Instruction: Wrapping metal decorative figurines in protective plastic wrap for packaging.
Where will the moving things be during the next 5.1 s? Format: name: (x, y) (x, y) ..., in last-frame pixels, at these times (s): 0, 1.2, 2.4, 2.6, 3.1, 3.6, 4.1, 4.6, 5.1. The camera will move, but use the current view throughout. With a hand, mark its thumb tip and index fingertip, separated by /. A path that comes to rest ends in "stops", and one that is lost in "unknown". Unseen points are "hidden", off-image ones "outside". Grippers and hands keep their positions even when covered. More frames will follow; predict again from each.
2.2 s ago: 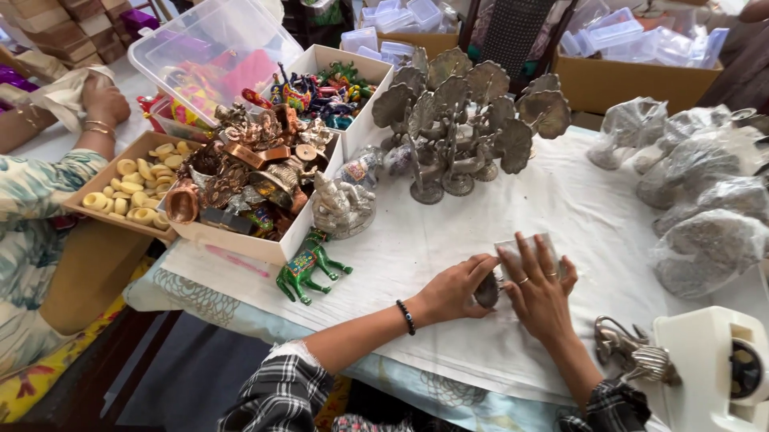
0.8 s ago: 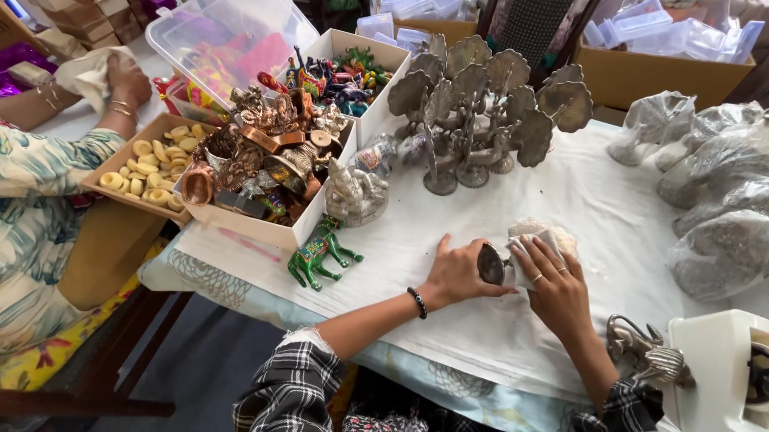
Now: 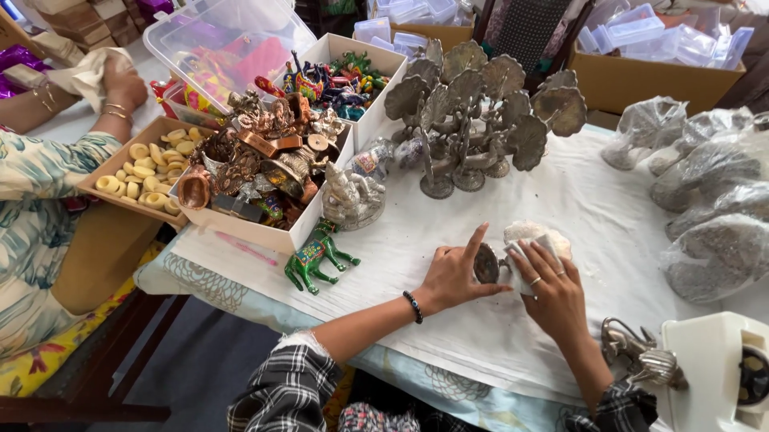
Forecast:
silver metal peacock figurine: (514, 254) (515, 255) (527, 261) (526, 256) (519, 251) (503, 294) (497, 233) (507, 235) (512, 239)
white wiping cloth: (532, 259) (551, 261) (566, 246) (568, 247) (540, 253) (543, 287) (514, 278) stops
left hand: (508, 294)/(483, 223) (501, 289)/(485, 242) (510, 304)/(500, 254) (513, 300)/(495, 247) (506, 290)/(489, 242) (480, 256)/(478, 270) (465, 236)/(491, 269) (470, 236)/(493, 270) (476, 244)/(495, 275)
right hand: (520, 284)/(512, 252) (527, 277)/(541, 249) (541, 267)/(574, 233) (540, 268)/(570, 236) (530, 274)/(514, 260) (531, 288)/(531, 271) (508, 287)/(504, 271) stops

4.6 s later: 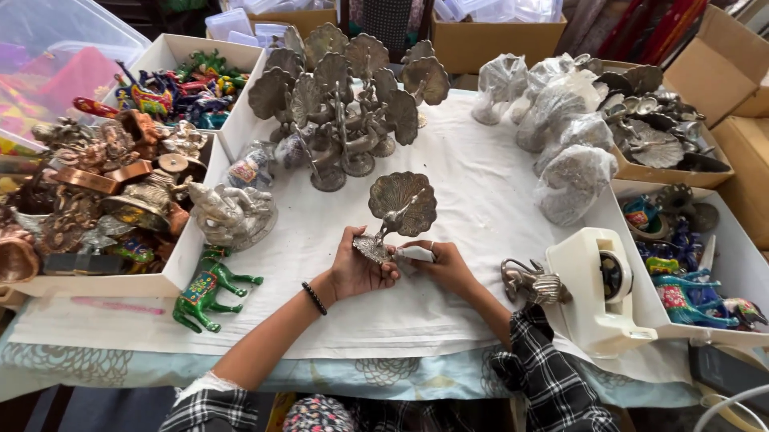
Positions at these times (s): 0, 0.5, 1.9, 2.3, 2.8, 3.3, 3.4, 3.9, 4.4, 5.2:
silver metal peacock figurine: (395, 216) (401, 219) (419, 236) (417, 230) (409, 231) (428, 253) (428, 251) (425, 255) (425, 252) (403, 235)
white wiping cloth: (416, 250) (416, 254) (448, 224) (448, 223) (445, 228) (448, 219) (444, 215) (451, 225) (453, 225) (436, 235)
left hand: (363, 226)/(391, 253) (370, 233)/(395, 257) (377, 237)/(404, 246) (398, 261)/(382, 226) (398, 252)/(370, 221) (384, 241)/(397, 243) (386, 242)/(398, 243) (387, 245)/(396, 241) (390, 249)/(396, 242) (368, 235)/(379, 238)
right hand: (409, 263)/(402, 250) (411, 268)/(400, 251) (455, 232)/(450, 217) (454, 231)/(451, 216) (453, 231)/(448, 218) (489, 225)/(434, 223) (478, 229)/(432, 230) (456, 232)/(434, 232) (453, 233)/(436, 231) (435, 246)/(437, 224)

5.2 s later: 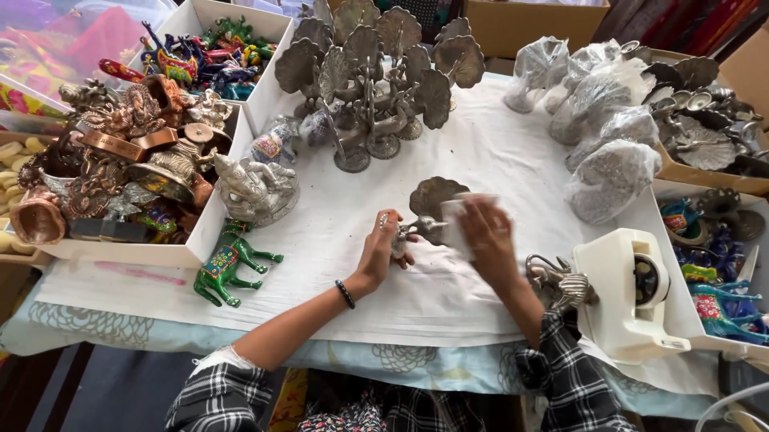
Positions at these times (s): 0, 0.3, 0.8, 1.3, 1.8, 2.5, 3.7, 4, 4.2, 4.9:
silver metal peacock figurine: (427, 216) (426, 212) (444, 218) (411, 227) (415, 227) (422, 222) (434, 245) (436, 242) (428, 247) (434, 244)
white wiping cloth: (461, 218) (461, 205) (463, 233) (442, 243) (433, 260) (410, 275) (501, 203) (491, 205) (470, 215) (492, 199)
left hand: (391, 214)/(401, 217) (397, 225)/(396, 225) (400, 220)/(430, 231) (393, 206)/(430, 225) (395, 204)/(430, 224) (408, 225)/(417, 221) (418, 221)/(430, 219) (417, 222)/(428, 222) (420, 224)/(429, 221) (419, 226)/(430, 228)
right hand: (459, 230)/(463, 207) (425, 253)/(457, 202) (458, 236)/(454, 220) (439, 253)/(436, 239) (428, 272)/(422, 242) (416, 276)/(409, 242) (522, 213)/(510, 203) (515, 210)/(501, 194) (471, 229)/(474, 195) (505, 219)/(504, 198)

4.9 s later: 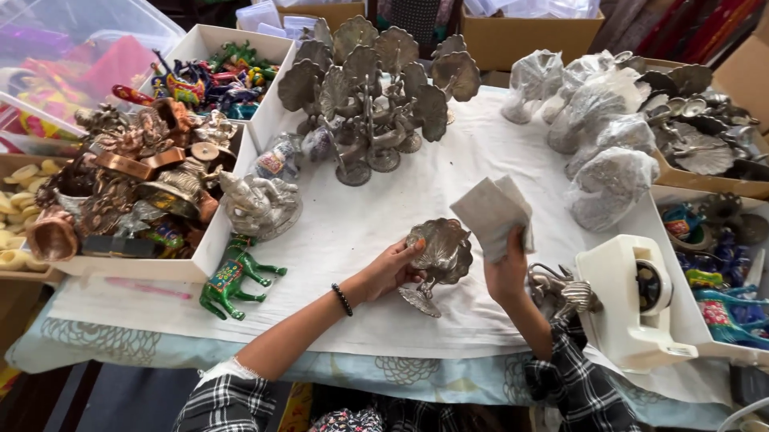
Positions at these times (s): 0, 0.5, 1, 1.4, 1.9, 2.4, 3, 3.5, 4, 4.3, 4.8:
silver metal peacock figurine: (436, 259) (430, 272) (432, 272) (436, 274) (442, 277) (444, 279) (444, 282) stops
white wiping cloth: (493, 214) (457, 228) (434, 238) (439, 239) (442, 246) (460, 234) (446, 240) (434, 251) (437, 245) (436, 247) (447, 237)
left hand: (421, 242)/(432, 244) (423, 245)/(435, 243) (425, 244)/(431, 249) (433, 257)/(433, 257) (431, 246)/(442, 252) (438, 289)/(448, 255) (436, 289)/(446, 267) (433, 284)/(439, 269) (424, 267)/(428, 263) (424, 270)/(429, 263) (433, 287)/(444, 273)
right hand: (506, 233)/(504, 212) (482, 234)/(475, 214) (436, 262)/(463, 205) (457, 243)/(450, 243) (445, 259)/(464, 210) (457, 246)/(460, 247) (450, 245)/(457, 241) (441, 255)/(448, 226) (434, 263)/(448, 229) (431, 263)/(443, 241) (448, 242)/(451, 251)

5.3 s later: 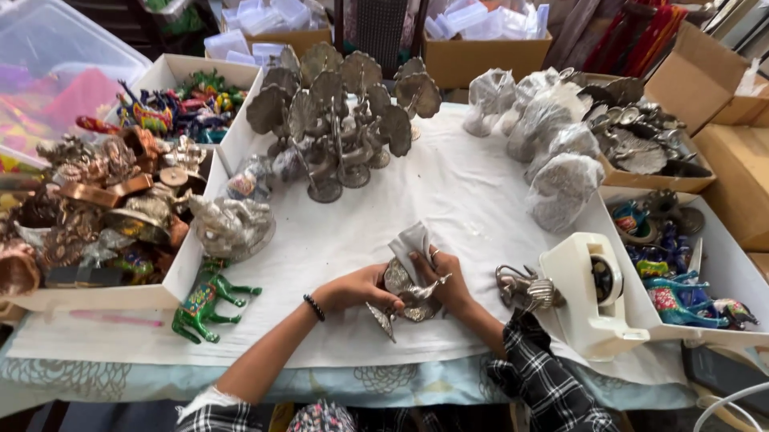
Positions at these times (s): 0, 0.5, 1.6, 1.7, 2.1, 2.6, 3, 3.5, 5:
white wiping cloth: (411, 247) (409, 249) (407, 249) (406, 246) (398, 265) (410, 248) stops
right hand: (412, 254)/(415, 263) (411, 254)/(414, 262) (409, 253)/(410, 261) (408, 255)/(409, 261) (397, 277)/(407, 256) (410, 253)/(413, 262) stops

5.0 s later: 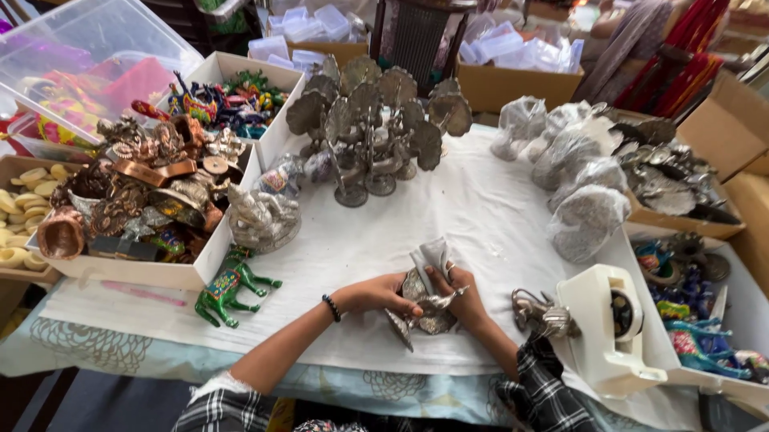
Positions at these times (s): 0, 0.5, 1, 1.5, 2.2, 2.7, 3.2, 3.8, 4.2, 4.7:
white wiping cloth: (430, 259) (420, 269) (422, 266) (420, 265) (420, 266) (417, 267) (423, 266) (421, 266) (423, 271) (416, 270)
left hand: (418, 312)/(426, 292) (417, 313)/(422, 302) (417, 284)/(419, 299) (403, 279)/(412, 298) (418, 277)/(425, 289) (416, 273)/(427, 289) (417, 277)/(421, 291) (417, 277)/(422, 267) (414, 281)/(419, 258) (412, 280)/(419, 262)
right hand: (430, 266)/(431, 275) (416, 288)/(426, 261) (414, 290)/(426, 257) (436, 259)/(429, 266) (425, 272)/(432, 241) (419, 276)/(415, 250) (444, 262)/(442, 240) (429, 265)/(443, 232) (424, 292)/(420, 250) (424, 277)/(416, 253)

